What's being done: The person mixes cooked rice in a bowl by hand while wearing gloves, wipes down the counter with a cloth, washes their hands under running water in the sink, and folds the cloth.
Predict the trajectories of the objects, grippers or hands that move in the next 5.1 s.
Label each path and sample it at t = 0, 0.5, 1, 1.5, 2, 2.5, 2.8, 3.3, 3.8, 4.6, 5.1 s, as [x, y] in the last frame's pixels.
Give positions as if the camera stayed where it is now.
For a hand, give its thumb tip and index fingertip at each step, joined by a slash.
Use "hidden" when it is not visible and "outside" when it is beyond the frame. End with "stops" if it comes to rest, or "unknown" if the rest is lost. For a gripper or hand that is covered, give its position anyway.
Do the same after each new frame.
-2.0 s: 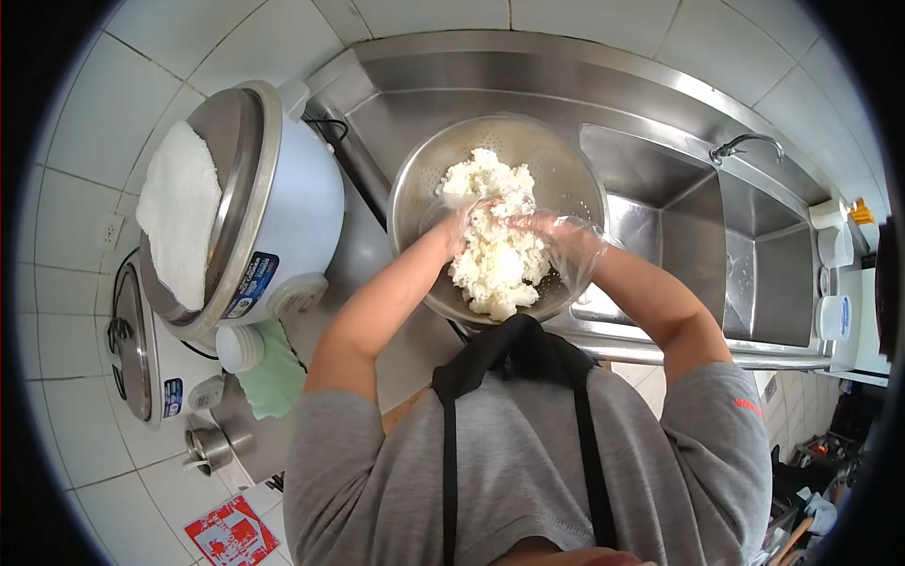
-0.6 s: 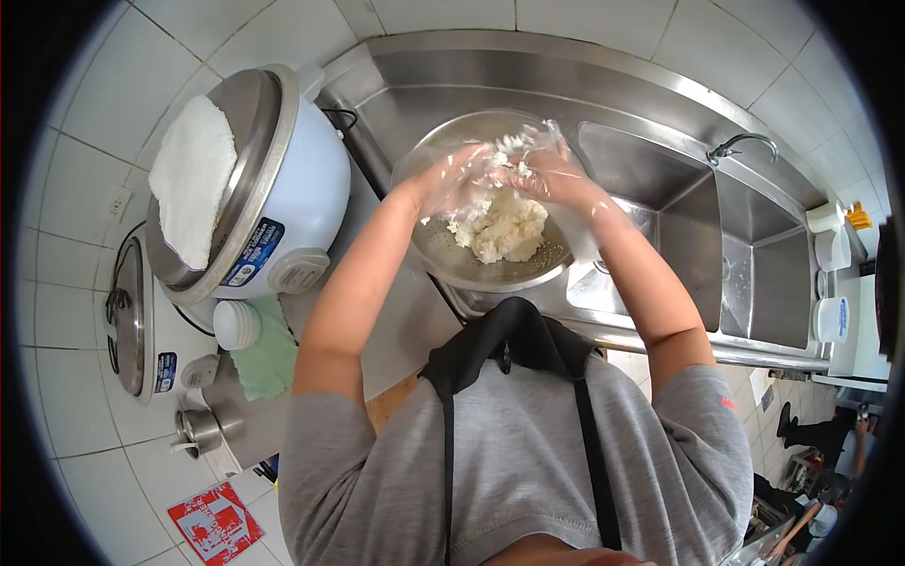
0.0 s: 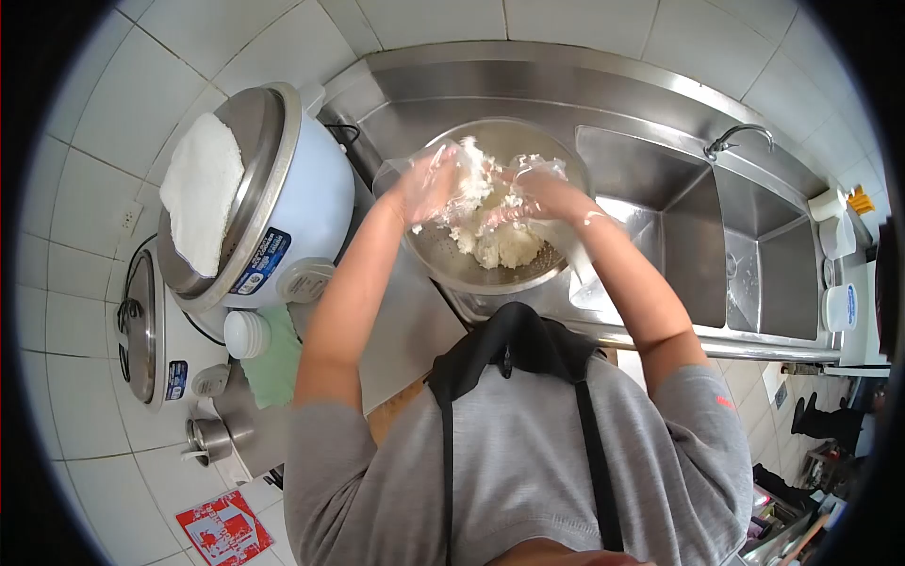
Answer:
cooked white rice: [491, 214] [513, 207] [513, 207] [513, 207] [513, 207] [495, 211] [492, 209] [498, 199] [493, 197] [496, 191] [505, 190]
left hand: [451, 147]/[479, 163] [472, 142]/[491, 146] [478, 155]/[470, 150] [490, 188]/[445, 155] [466, 160]/[489, 165] [475, 187]/[485, 203] [485, 178]/[501, 187] [480, 179]/[488, 177] [472, 182]/[470, 167] [502, 251]/[483, 217] [504, 206]/[516, 212]
right hand: [494, 223]/[497, 186] [454, 229]/[461, 215] [470, 208]/[468, 196] [483, 229]/[476, 223] [465, 256]/[463, 242] [502, 218]/[515, 221] [488, 207]/[485, 203] [502, 190]/[509, 171] [497, 173]/[515, 176] [532, 246]/[531, 229] [512, 203]/[504, 217]

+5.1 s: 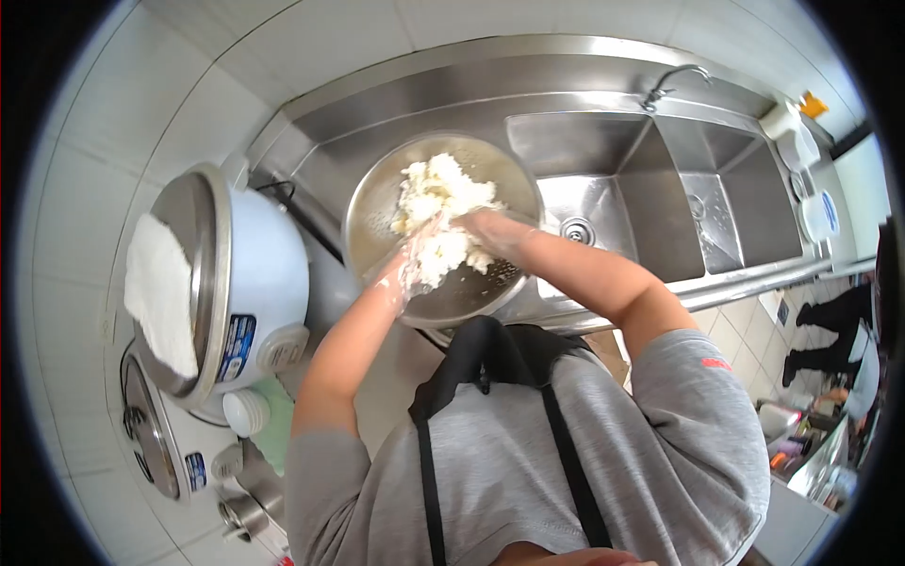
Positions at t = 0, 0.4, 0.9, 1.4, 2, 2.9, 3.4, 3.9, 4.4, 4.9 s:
cooked white rice: [443, 215] [446, 218] [443, 223] [443, 220] [445, 223] [438, 220] [444, 238] [438, 233] [438, 240] [431, 243]
left hand: [448, 227]/[463, 230] [440, 233]/[447, 239] [429, 197]/[450, 202] [422, 191]/[437, 201] [417, 206]/[415, 212] [420, 196]/[434, 194] [407, 189]/[400, 187] [411, 221]/[417, 221] [358, 183]/[400, 202] [368, 196]/[385, 203]
right hand: [456, 222]/[452, 237] [449, 240]/[446, 233] [452, 231]/[455, 203] [451, 219]/[468, 203] [446, 192]/[465, 187] [433, 201]/[432, 186] [458, 202]/[468, 191] [464, 193]/[464, 187] [454, 242]/[436, 202] [453, 263]/[439, 225]

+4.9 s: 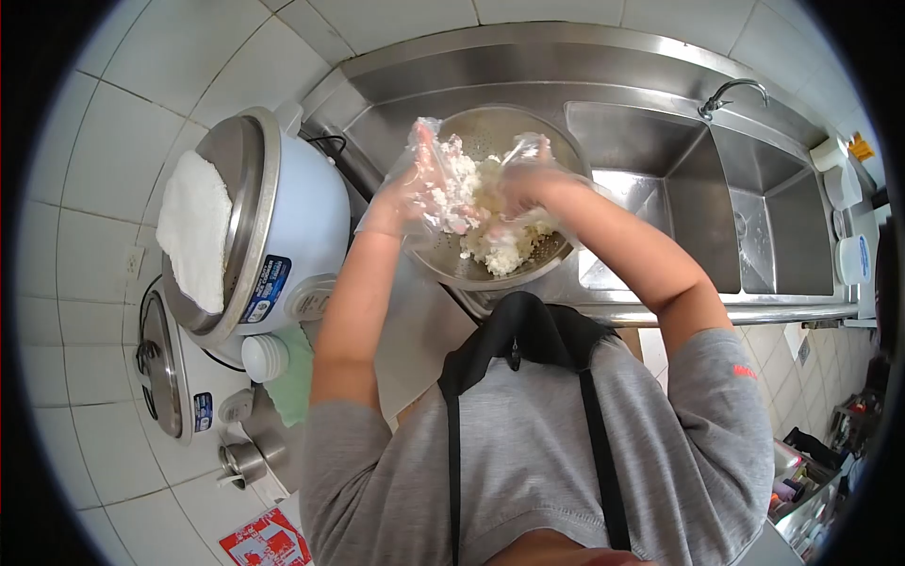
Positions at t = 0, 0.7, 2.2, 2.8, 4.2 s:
cooked white rice: [481, 209] [475, 194] [486, 198] [484, 183] [500, 218]
left hand: [422, 155]/[437, 166] [467, 168]/[480, 183] [471, 184]/[457, 167] [469, 149]/[483, 163] [474, 175]/[478, 174]
right hand: [501, 231]/[491, 193] [490, 190]/[490, 193] [528, 200]/[530, 195] [479, 176]/[481, 167] [495, 153]/[502, 150]

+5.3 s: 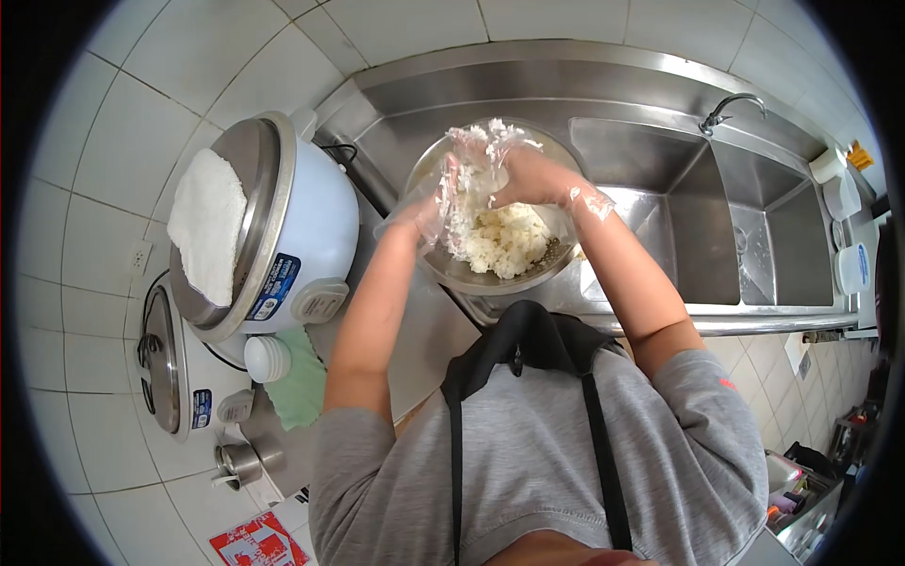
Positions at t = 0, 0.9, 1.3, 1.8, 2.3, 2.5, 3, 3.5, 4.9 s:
cooked white rice: [496, 224] [497, 220] [497, 221] [516, 208] [516, 208] [508, 213] [511, 200] [523, 213] [505, 218]
left hand: [447, 163]/[479, 185] [405, 156]/[471, 185] [389, 143]/[465, 160] [469, 166]/[458, 151] [433, 153]/[461, 163] [483, 219]/[444, 185] [494, 236]/[496, 230] [465, 179]/[484, 191] [416, 147]/[471, 181]
right hand: [487, 203]/[481, 161] [496, 227]/[508, 205] [496, 215]/[505, 197] [465, 228]/[470, 207] [505, 236]/[509, 210] [552, 216]/[551, 199] [511, 211]/[517, 202] [482, 231]/[492, 216] [518, 224]/[523, 196]

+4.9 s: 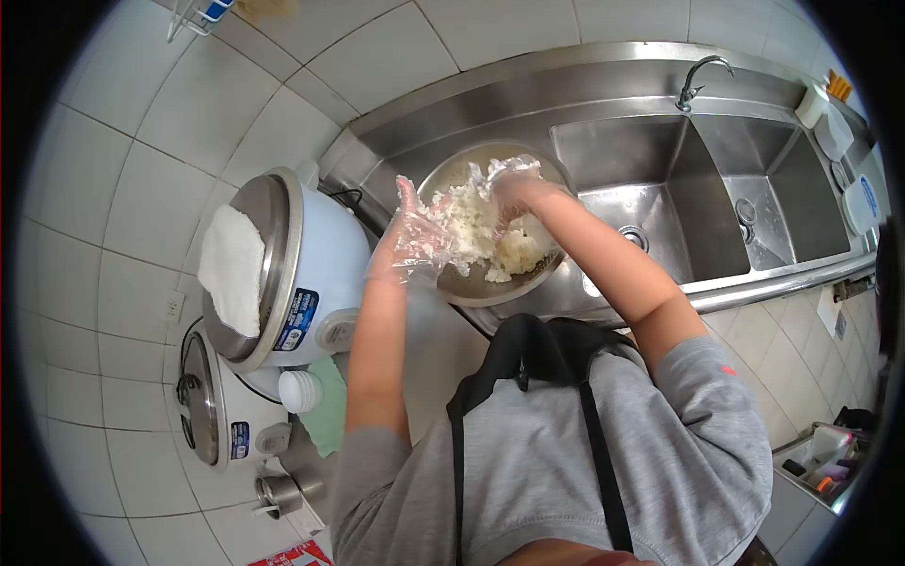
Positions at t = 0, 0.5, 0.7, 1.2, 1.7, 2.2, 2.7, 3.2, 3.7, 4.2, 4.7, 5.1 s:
steel colander bowl: [492, 224] [492, 224] [492, 224] [492, 224] [492, 224] [492, 224] [492, 224] [492, 224] [492, 224] [492, 224] [490, 220] [516, 206]
cooked white rice: [488, 229] [483, 231] [489, 239] [489, 237] [499, 240] [499, 240] [499, 240] [499, 240] [499, 240] [499, 240] [501, 219] [522, 202]
clear plastic gloves: hidden hidden hidden hidden hidden [435, 207] [455, 207] [450, 215] [452, 194] [499, 159] [810, 209] hidden
left hand: [396, 180]/[454, 202] [382, 167]/[450, 182] [371, 160]/[442, 172] [370, 147]/[442, 156] [376, 156]/[434, 161] [429, 174]/[439, 171] [459, 213]/[457, 202] [451, 201]/[454, 191] [444, 215]/[455, 204] [405, 246]/[421, 234] [510, 244]/[519, 237] [589, 223]/[589, 219]
right hand: [501, 232]/[505, 207] [496, 247]/[497, 210] [494, 244]/[495, 204] [503, 245]/[496, 203] [482, 198]/[488, 182] [469, 226]/[454, 208] [462, 184]/[454, 157] [457, 189]/[458, 181] [469, 168]/[473, 169] [538, 109]/[543, 106] [818, 173]/[818, 173] unknown

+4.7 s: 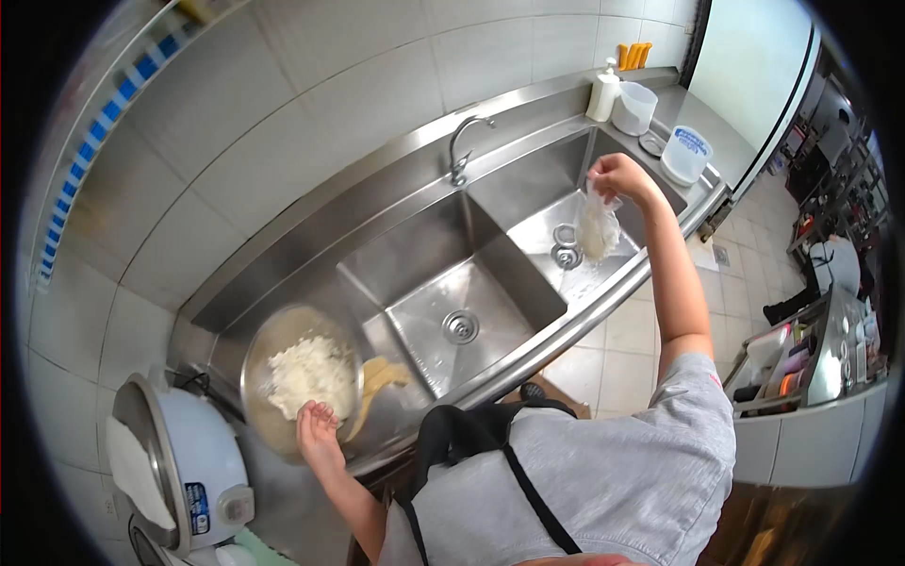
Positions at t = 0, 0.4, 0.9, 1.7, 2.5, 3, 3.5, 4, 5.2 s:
steel colander bowl: [301, 382] [308, 370] [299, 383] [314, 509] [301, 541] stops
cooked white rice: [310, 378] [313, 362] [311, 381] [321, 507] [309, 534] stops
clear plastic gloves: [597, 224] [658, 71] hidden hidden hidden hidden hidden hidden hidden
yellow wiping cloth: [376, 383] [376, 383] [376, 383] [376, 383] [337, 423] [314, 309] [346, 402] [379, 480] outside
left hand: [304, 413]/[311, 403] [347, 379]/[351, 373] [336, 414]/[332, 400] [372, 563]/[348, 544] outside [429, 522]/[431, 521] [409, 515]/[412, 515] outside outside
right hand: [595, 181]/[595, 180] [656, 48]/[661, 37] [667, 127]/[659, 130] [431, 255]/[429, 254] [353, 430]/[336, 429] [282, 311]/[280, 290] [359, 411]/[332, 411] [385, 543]/[378, 555] outside

